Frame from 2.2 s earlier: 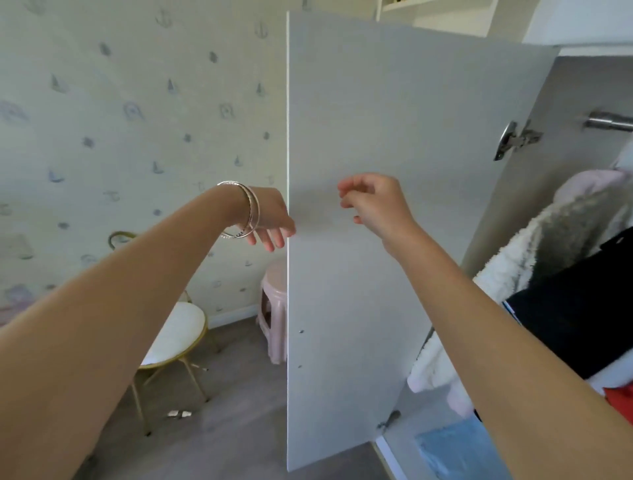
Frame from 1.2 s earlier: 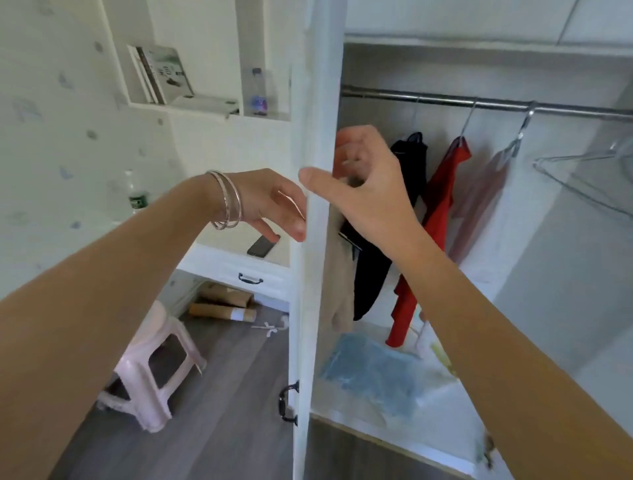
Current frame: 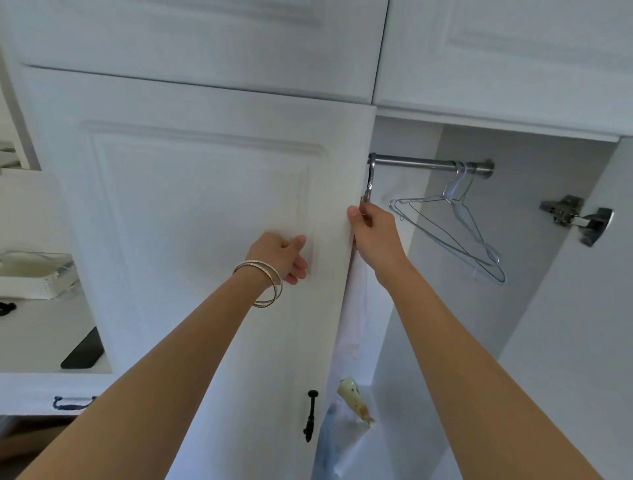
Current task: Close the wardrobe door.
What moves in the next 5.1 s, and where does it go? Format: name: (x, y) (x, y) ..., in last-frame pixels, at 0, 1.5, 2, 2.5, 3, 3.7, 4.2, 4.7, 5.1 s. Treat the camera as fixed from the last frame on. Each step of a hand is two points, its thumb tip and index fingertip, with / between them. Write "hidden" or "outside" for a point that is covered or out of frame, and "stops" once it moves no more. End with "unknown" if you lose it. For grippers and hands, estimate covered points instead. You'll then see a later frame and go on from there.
white wardrobe door: (223, 277) (227, 261) stops
white wardrobe door: (569, 336) (569, 336) (569, 336) outside (573, 471) (433, 349) (438, 298) (437, 287) (420, 306)
left hand: (303, 235)/(305, 268) outside outside outside (565, 465)/(588, 459) (387, 328)/(378, 333) (372, 300)/(369, 284) (374, 294)/(370, 289) (440, 336)/(442, 334)
right hand: (351, 207)/(350, 221) outside outside outside (584, 419)/outside (371, 286)/(403, 305) (379, 273)/(379, 271) (373, 270)/(368, 260) (439, 318)/(433, 305)

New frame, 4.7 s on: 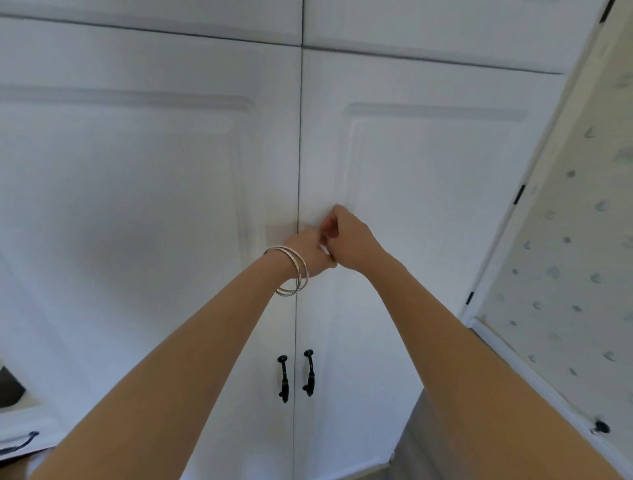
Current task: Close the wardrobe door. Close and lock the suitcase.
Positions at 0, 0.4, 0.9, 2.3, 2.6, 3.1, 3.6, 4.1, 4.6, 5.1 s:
white wardrobe door: (396, 247) (382, 269) (382, 269) hidden hidden hidden hidden hidden hidden hidden
left hand: (334, 265)/(329, 260) (404, 296)/(405, 294) outside unknown
right hand: (330, 240)/(324, 229) (402, 279)/(394, 266) outside unknown

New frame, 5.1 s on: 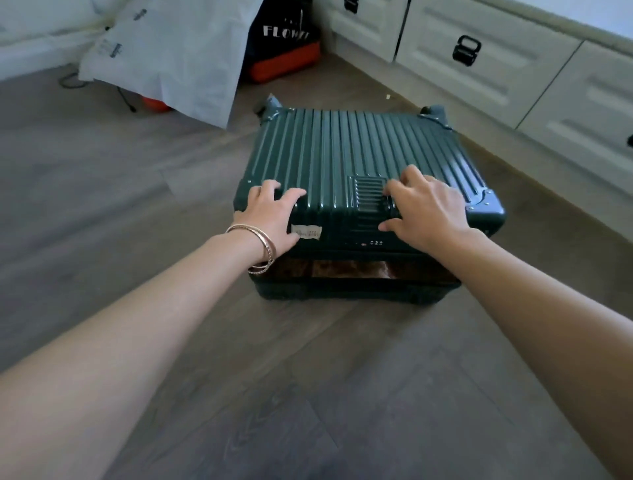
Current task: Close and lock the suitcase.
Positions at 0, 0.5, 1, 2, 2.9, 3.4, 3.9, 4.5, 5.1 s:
dark green hard-shell suitcase: (361, 198) (366, 197) (346, 187) (352, 204) (355, 205) (355, 202) (352, 197) (357, 194) (354, 188)
left hand: (295, 235)/(301, 190) (277, 225)/(289, 216) (212, 145)/(229, 149) (272, 160)/(279, 152) (267, 159)/(272, 152) (266, 153)/(270, 159) (259, 163)/(256, 171) (253, 184)/(254, 191) (246, 245)/(242, 255)
right hand: (377, 221)/(390, 186) (358, 235)/(380, 214) (265, 145)/(279, 135) (250, 151)/(265, 122) (249, 148)/(265, 118) (254, 146)/(267, 117) (252, 148)/(268, 120) (240, 197)/(260, 144) (257, 185)/(254, 145)

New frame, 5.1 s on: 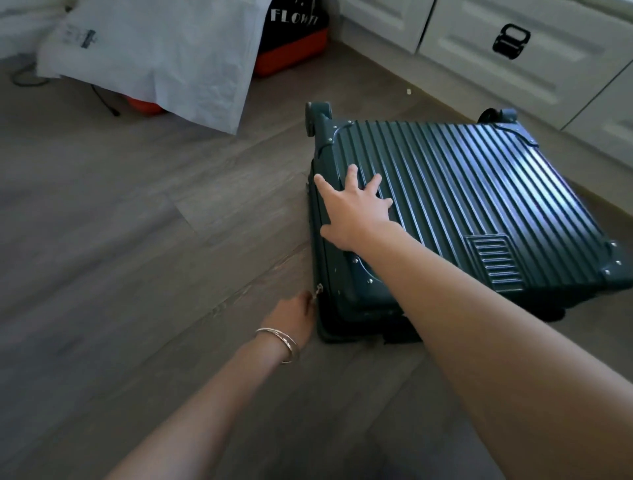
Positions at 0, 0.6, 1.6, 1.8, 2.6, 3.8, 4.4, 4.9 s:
dark green hard-shell suitcase: (450, 223) (444, 218) (427, 205) (428, 202) (421, 202) (412, 207) stops
left hand: (311, 296)/(304, 307) (293, 277)/(289, 288) (314, 306)/(314, 300) (312, 301)/(310, 297) (325, 295)/(318, 305) (410, 304)/(389, 302) (478, 165)/(477, 178) (518, 131)/(515, 127)
right hand: (329, 224)/(319, 171) (341, 293)/(316, 226) (318, 250)/(308, 205) (321, 241)/(311, 200) (362, 279)/(340, 188) (377, 239)/(384, 194) (554, 197)/(551, 189) (566, 158)/(550, 150)

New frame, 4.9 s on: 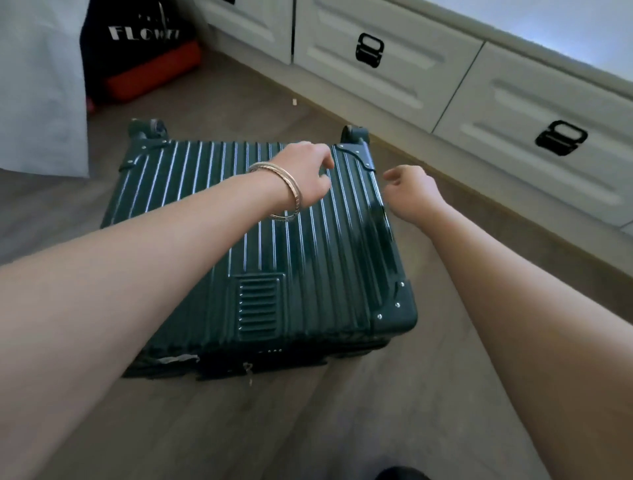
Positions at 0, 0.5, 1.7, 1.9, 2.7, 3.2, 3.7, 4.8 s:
dark green hard-shell suitcase: (252, 252) (263, 265) (250, 274) (252, 268) (243, 257) (268, 239) (278, 228) (291, 224)
left hand: (325, 173)/(330, 164) (376, 163)/(338, 139) (385, 180)/(354, 151) (383, 181)/(354, 152) (427, 324)/(407, 286) (413, 291)/(428, 250) (421, 273)/(438, 233) (210, 241)/(138, 196)
right hand: (394, 185)/(386, 174) (365, 190)/(356, 180) (371, 196)/(365, 199) (377, 217)/(368, 217) (386, 267)/(393, 271) (412, 261)/(407, 261) (420, 296)/(412, 296) (399, 292)/(422, 283)

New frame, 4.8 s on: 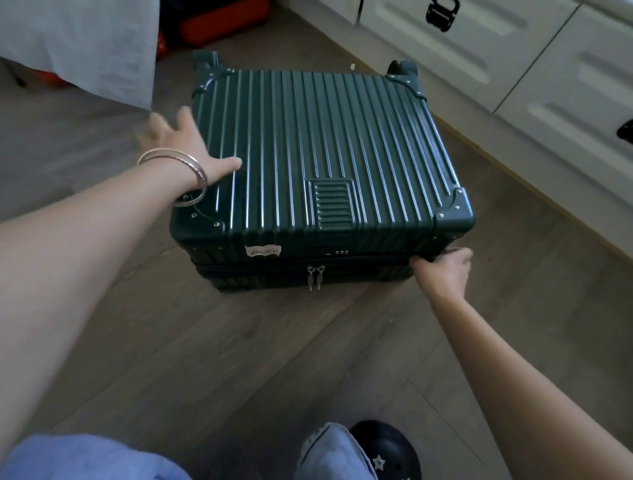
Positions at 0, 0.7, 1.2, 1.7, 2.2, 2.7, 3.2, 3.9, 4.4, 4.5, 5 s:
dark green hard-shell suitcase: (321, 173) (309, 145) (273, 140) (268, 124) (283, 78) (277, 54) (260, 55) (261, 3) (266, 38) (266, 39) (267, 52)
left hand: (240, 163)/(184, 110) (183, 95)/(123, 131) outside/(51, 43) (92, 57)/(21, 15) (107, 64)/(92, 10) (188, 32)/(225, 62) (218, 43)/(231, 87) (240, 45)/(252, 45) (239, 17)/(234, 39) (242, 23)/(233, 41) (237, 34)/(236, 51)
right hand: (416, 258)/(443, 255) (437, 225)/(472, 208) (506, 103)/(570, 112) (456, 70)/(530, 94) (443, 67)/(503, 57) (262, 64)/(287, 92) (257, 79)/(271, 111) (297, 15)/outside (273, 34)/(276, 53) (271, 36)/(274, 51) (259, 45)/(278, 61)

